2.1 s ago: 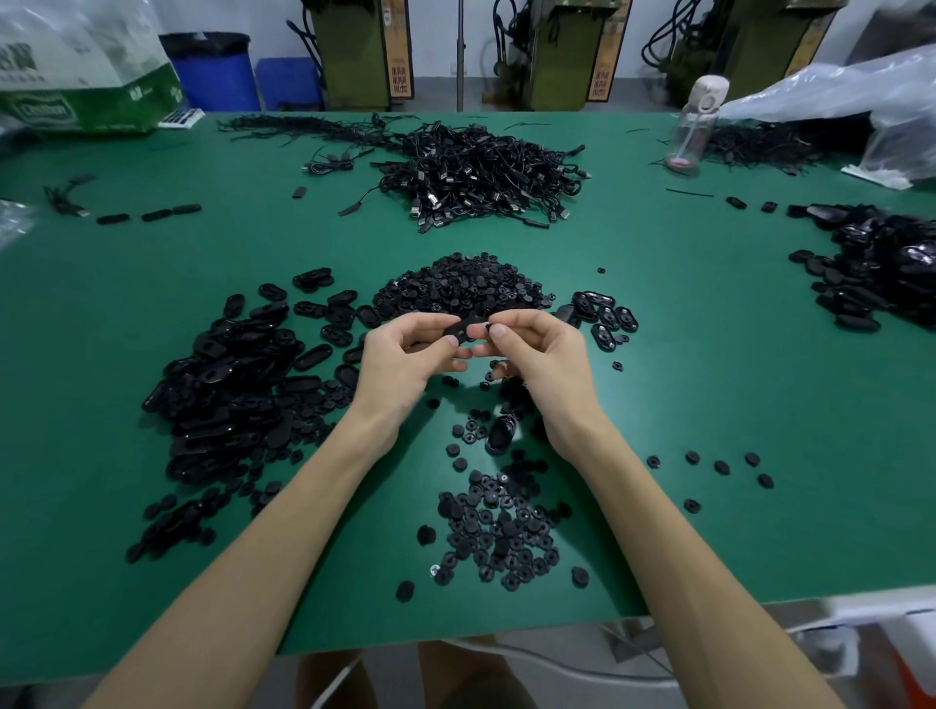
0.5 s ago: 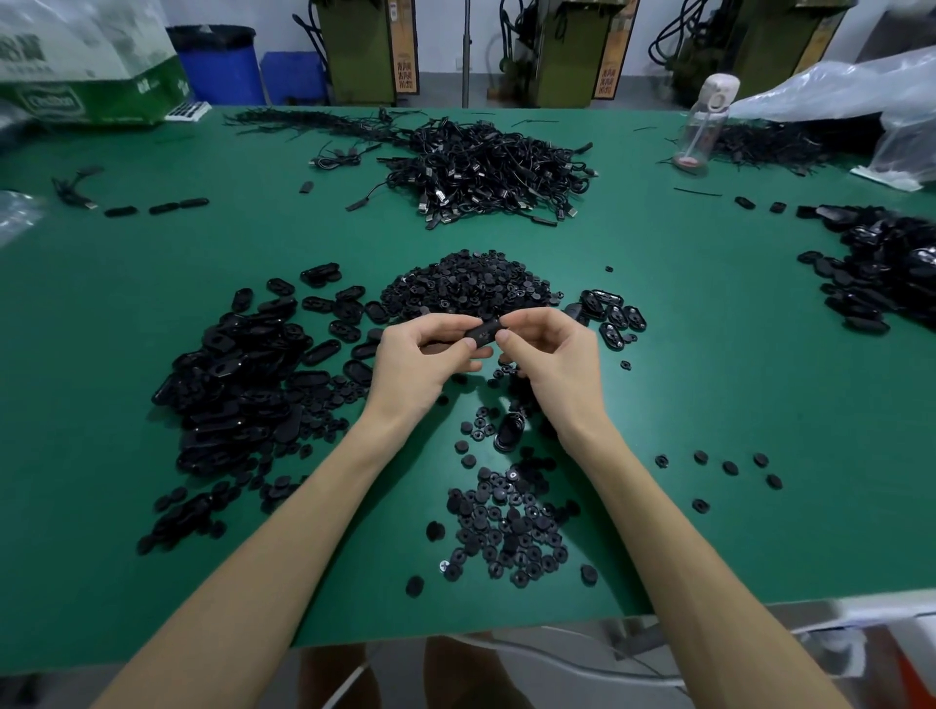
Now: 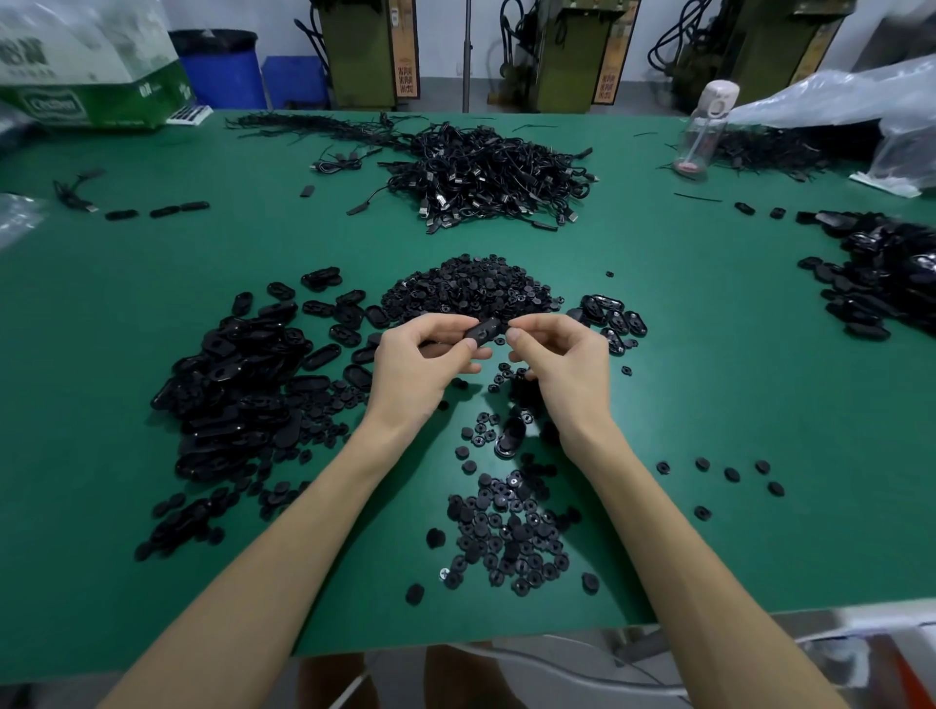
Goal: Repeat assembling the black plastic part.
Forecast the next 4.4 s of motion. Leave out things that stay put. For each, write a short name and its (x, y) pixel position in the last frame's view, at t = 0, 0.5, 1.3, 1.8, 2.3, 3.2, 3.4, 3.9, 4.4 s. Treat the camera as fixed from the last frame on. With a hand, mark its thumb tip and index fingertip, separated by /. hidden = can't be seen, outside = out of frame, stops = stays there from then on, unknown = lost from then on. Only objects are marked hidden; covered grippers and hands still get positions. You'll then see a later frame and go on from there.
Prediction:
right hand: (514, 332)/(513, 328) (507, 336)/(507, 332) (499, 340)/(499, 337) (498, 342)/(496, 338) (500, 342)/(495, 337) (496, 341)/(497, 333) (497, 340)/(498, 328) (498, 344)/(493, 344) (510, 337)/(503, 336)

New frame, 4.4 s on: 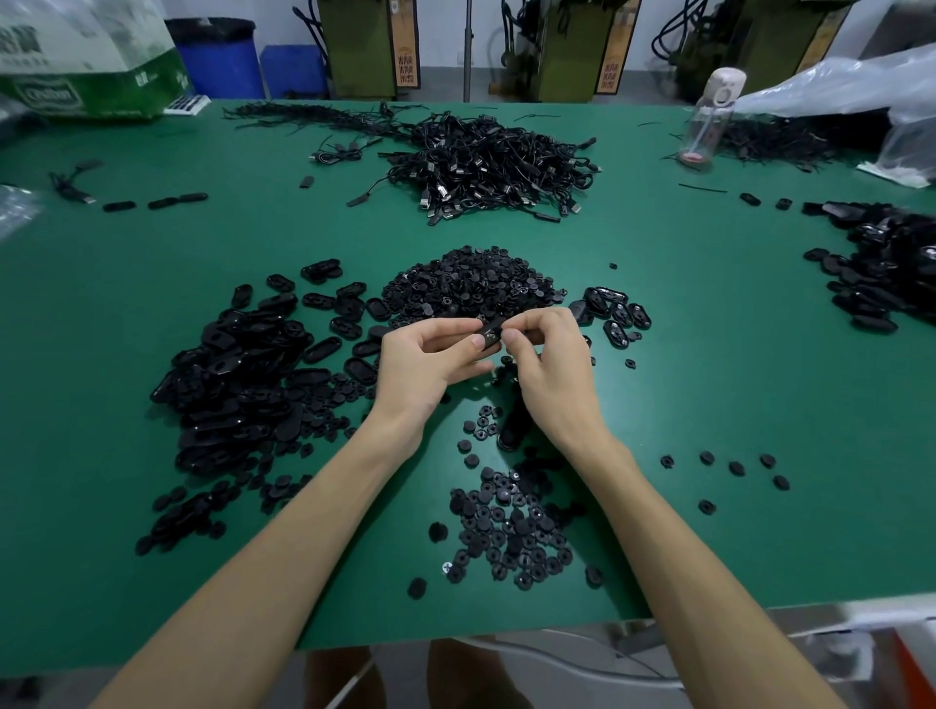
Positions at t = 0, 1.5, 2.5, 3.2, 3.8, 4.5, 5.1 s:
black oval plastic shell: (490, 335) (458, 315) (471, 321) (484, 332) (489, 340) (488, 339) (499, 325)
left hand: (481, 343)/(477, 329) (443, 330)/(445, 313) (453, 332)/(454, 317) (475, 340)/(475, 321) (480, 345)/(481, 326) stops
right hand: (512, 330)/(505, 329) (462, 371)/(480, 374) (489, 338)/(491, 319) (499, 339)/(494, 334) (503, 334)/(498, 333) (501, 335)/(495, 332) (495, 333)/(510, 321)

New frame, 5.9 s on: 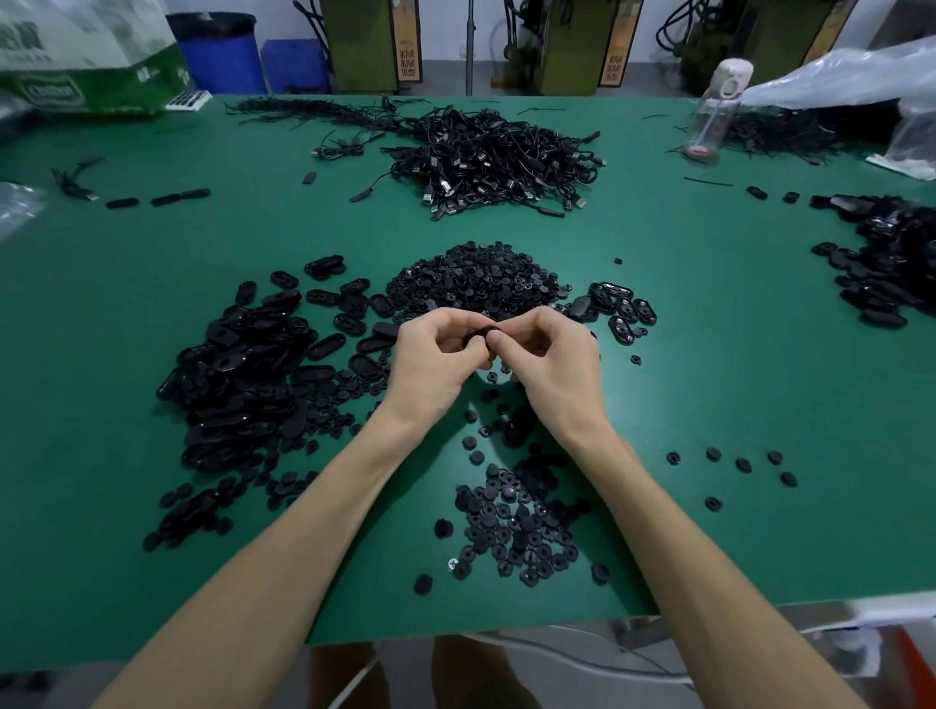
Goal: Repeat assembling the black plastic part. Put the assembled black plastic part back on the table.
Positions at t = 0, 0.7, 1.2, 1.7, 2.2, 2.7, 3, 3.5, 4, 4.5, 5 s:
black oval plastic shell: (484, 335) (569, 299) (592, 286) stops
black oval plastic shell: (350, 325) hidden hidden (470, 322) (475, 327) (475, 325) (465, 320) (460, 319) (464, 322) stops
left hand: (478, 345)/(488, 329) (371, 323)/(382, 291) (361, 318)/(346, 320) (459, 319)/(476, 319) (464, 339)/(479, 317) (471, 337)/(481, 300) (477, 331)/(468, 301) (481, 331)/(453, 308) (485, 336)/(456, 310) (491, 338)/(452, 314) (489, 341)/(446, 316)
right hand: (494, 337)/(496, 337) (586, 308)/(581, 288) (499, 350)/(513, 334) (511, 329)/(516, 339) (511, 323)/(507, 321) (508, 326)/(501, 323) (493, 332)/(490, 318) (484, 337)/(487, 321) (496, 323)/(498, 322) (506, 322)/(509, 323) (501, 332)/(508, 319)

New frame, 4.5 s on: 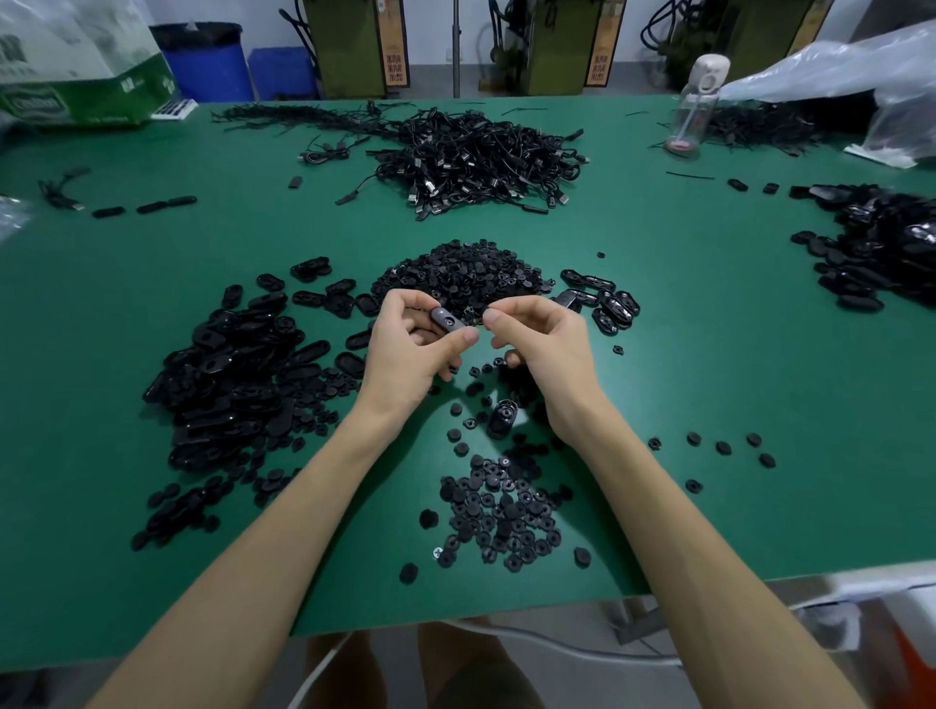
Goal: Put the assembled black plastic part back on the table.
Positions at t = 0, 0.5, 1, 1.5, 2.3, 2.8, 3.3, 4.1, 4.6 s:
black oval plastic shell: (446, 319) (446, 322) (447, 318) (453, 325) (473, 329) (472, 329) (475, 326) (459, 333) (470, 326)
left hand: (474, 332)/(434, 310) (471, 335)/(428, 312) (464, 333)/(432, 312) (449, 322)/(428, 321) (466, 331)/(465, 325) (466, 334)/(462, 321) (466, 336)/(463, 323) (458, 341)/(463, 326) (462, 330)/(463, 317)
right hand: (487, 316)/(490, 316) (482, 326)/(489, 313) (480, 326)/(485, 319) (475, 329)/(481, 318) (487, 331)/(484, 326) (480, 334)/(474, 328) (487, 324)/(484, 319) (477, 333)/(474, 325) (486, 330)/(473, 312)

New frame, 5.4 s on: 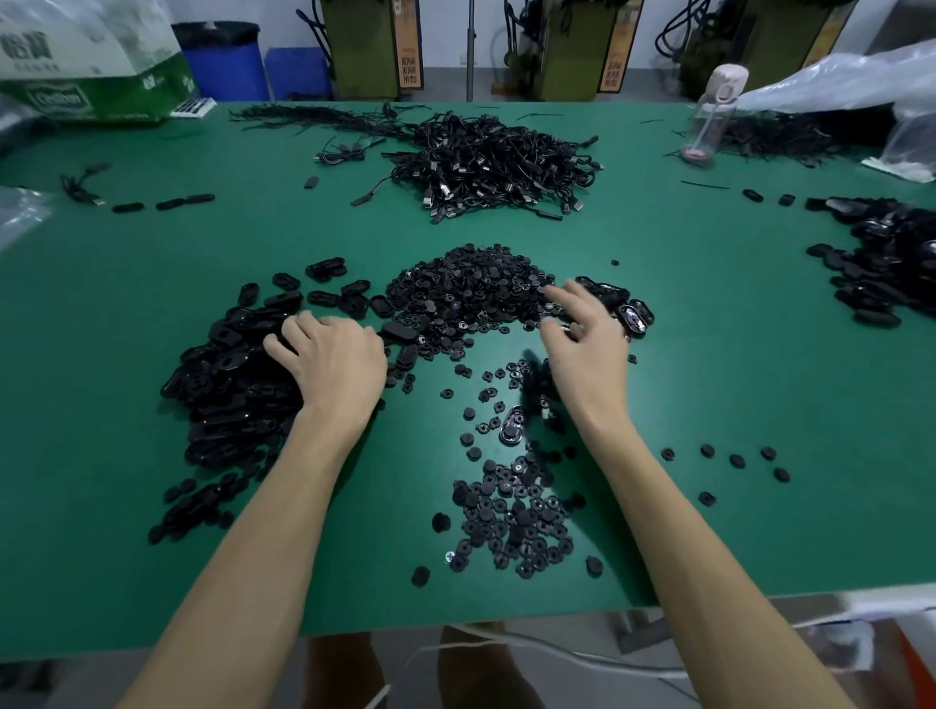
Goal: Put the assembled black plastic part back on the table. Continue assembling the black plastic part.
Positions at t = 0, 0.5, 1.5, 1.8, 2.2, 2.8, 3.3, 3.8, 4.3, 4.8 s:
black oval plastic shell: (541, 316) (579, 307) stops
left hand: (358, 331)/(324, 343) (364, 307)/(375, 277) (463, 331)/(465, 310) (471, 332)/(476, 312) (478, 336)/(481, 313) (462, 332)/(466, 315) (469, 334)/(471, 318) (476, 343)/(490, 310) (463, 316)/(459, 312) (458, 315)/(455, 309)
right hand: (549, 318)/(544, 282) (506, 350)/(498, 339) (523, 336)/(511, 325) (535, 329)/(513, 317) (539, 331)/(519, 322) (515, 329)/(513, 322) (505, 329)/(505, 326) (499, 333)/(501, 325) (496, 326)/(499, 322) (481, 335)/(486, 328)

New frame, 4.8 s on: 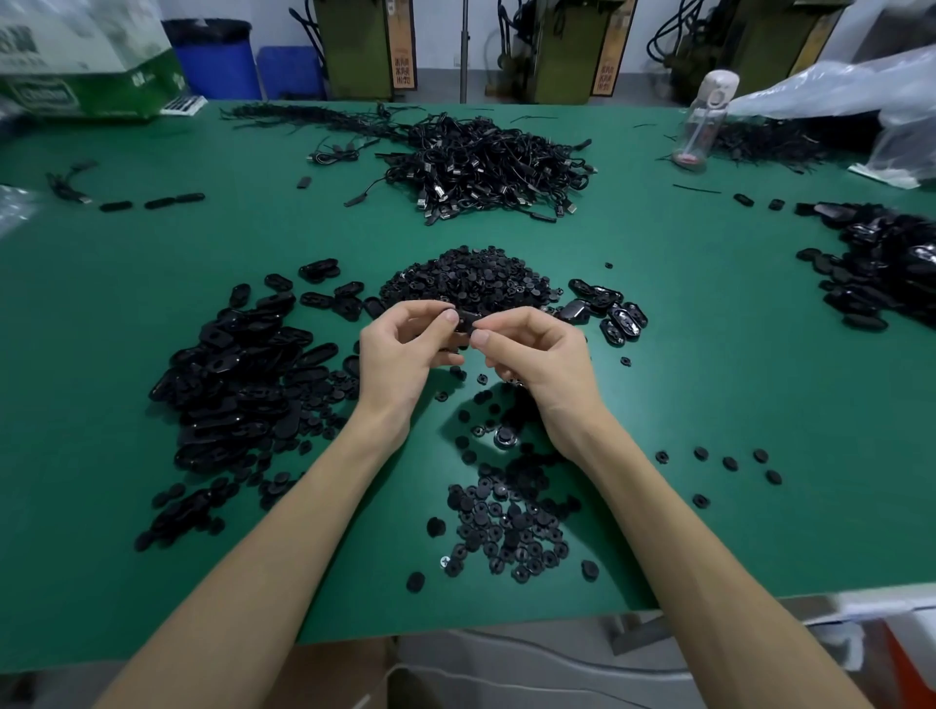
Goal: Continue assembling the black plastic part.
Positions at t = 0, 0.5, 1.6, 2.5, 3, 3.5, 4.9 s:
black oval plastic shell: (464, 322) (481, 324) (489, 326) (471, 323) (478, 331) (472, 339) (665, 318)
left hand: (453, 318)/(450, 311) (465, 323)/(466, 314) (486, 344)/(479, 325) (466, 334)/(468, 317) (476, 342)/(477, 327) (470, 349)/(478, 333) (380, 326)/(361, 316)
right hand: (476, 338)/(481, 331) (500, 333)/(498, 326) (505, 331)/(502, 327) (487, 332)/(481, 310) (496, 331)/(493, 324) (491, 342)/(485, 337) (508, 349)/(507, 319)

